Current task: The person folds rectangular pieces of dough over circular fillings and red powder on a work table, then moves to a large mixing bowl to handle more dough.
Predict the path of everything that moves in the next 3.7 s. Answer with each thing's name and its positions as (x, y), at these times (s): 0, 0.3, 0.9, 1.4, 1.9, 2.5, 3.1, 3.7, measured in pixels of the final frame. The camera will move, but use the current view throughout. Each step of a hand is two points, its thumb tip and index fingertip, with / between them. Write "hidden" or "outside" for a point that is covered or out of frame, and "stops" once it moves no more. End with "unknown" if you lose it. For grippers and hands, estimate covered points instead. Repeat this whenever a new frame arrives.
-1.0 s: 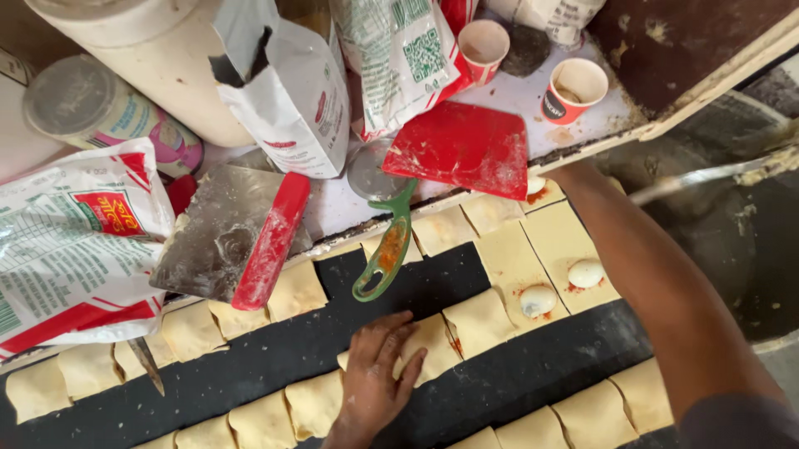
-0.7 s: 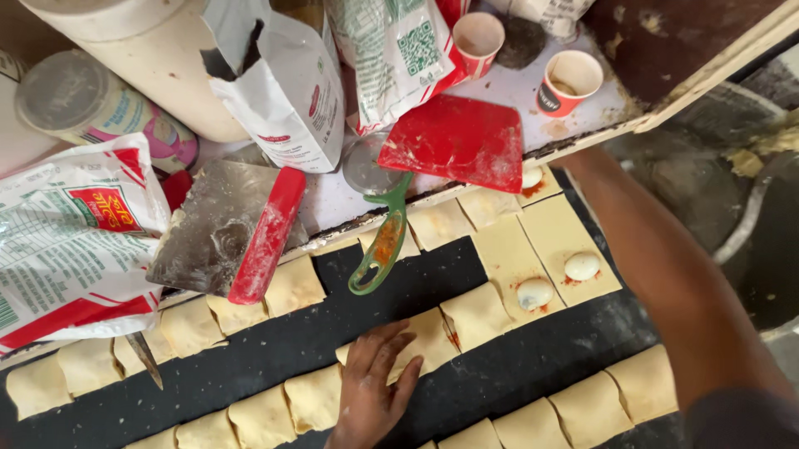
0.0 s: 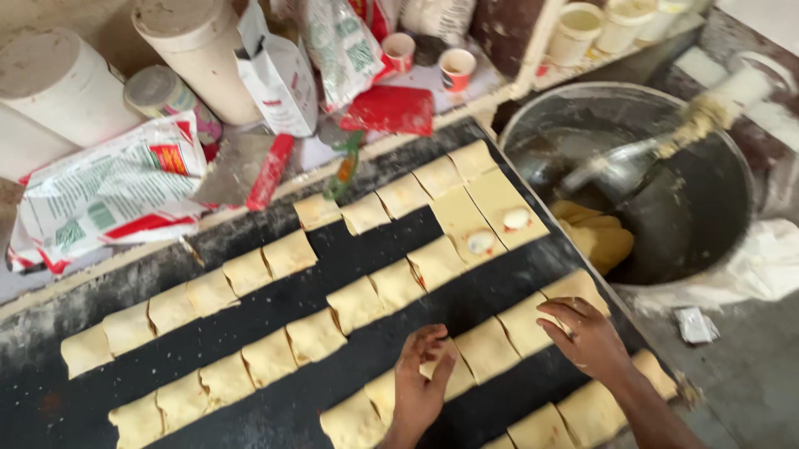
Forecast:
rectangular dough piece: (466, 224) (466, 224) (466, 224) (446, 212) (461, 213) (478, 225) (492, 220) (492, 220)
boiled egg half: (481, 242) (481, 242) (485, 235) (465, 236) (467, 233) hidden hidden hidden
left hand: (451, 350)/(443, 329) (462, 377)/(454, 355) (429, 229)/(425, 220) (421, 199)/(408, 207) (439, 201)/(428, 199) (475, 263)/(472, 252) (468, 184)/(466, 200) (516, 247)/(512, 233)
right hand: (543, 323)/(542, 309) (557, 358)/(555, 340) (486, 248)/(476, 229) (470, 243)/(457, 236) (461, 214)/(451, 196) (494, 244)/(486, 236) (511, 231)/(503, 217) (528, 231)/(521, 228)

